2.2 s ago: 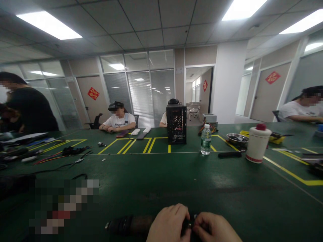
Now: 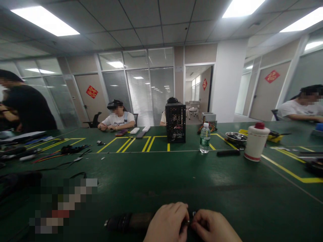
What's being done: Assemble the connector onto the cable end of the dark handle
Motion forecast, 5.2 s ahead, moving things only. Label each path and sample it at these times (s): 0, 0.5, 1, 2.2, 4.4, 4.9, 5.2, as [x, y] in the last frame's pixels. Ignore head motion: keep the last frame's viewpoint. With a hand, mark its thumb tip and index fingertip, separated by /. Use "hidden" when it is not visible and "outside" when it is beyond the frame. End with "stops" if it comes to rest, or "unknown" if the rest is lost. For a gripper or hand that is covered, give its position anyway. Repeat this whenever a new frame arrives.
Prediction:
left hand: [182, 230]/[188, 223] [182, 229]/[188, 223] [182, 229]/[188, 223] [181, 227]/[188, 225] outside/[197, 215] outside/[198, 213] outside/[198, 197]

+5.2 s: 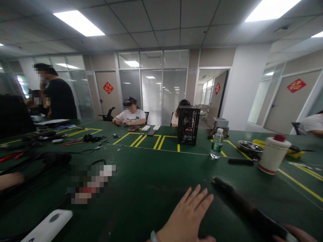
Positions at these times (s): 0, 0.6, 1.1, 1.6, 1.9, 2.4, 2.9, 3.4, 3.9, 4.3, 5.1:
black cable with small connector: hidden hidden [204, 222] [202, 207] [201, 206] [202, 209] [202, 207] [203, 209] [204, 210] [201, 212] [200, 213]
left hand: outside/[213, 197] [196, 205]/[194, 190] [189, 216]/[193, 209] [188, 214]/[194, 211] [189, 216]/[194, 212] [189, 216]/[194, 213] [189, 213]/[193, 210] [191, 216]/[195, 212] [194, 216]/[196, 212] stops

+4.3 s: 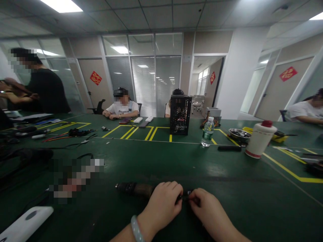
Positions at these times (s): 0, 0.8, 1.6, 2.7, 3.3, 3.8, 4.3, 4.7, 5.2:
right hand: [194, 202]/[189, 203] [192, 200]/[188, 203] [189, 202]/[181, 201] [189, 199]/[185, 202] [188, 201]/[185, 204] [189, 199]/[186, 200] stops

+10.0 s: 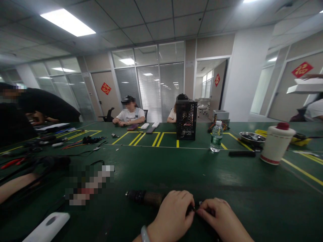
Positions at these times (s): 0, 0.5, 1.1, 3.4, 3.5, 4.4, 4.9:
dark cylindrical electric screwdriver handle: [157, 199] [157, 199] [157, 199] [143, 196] [143, 196] [157, 199] [157, 199]

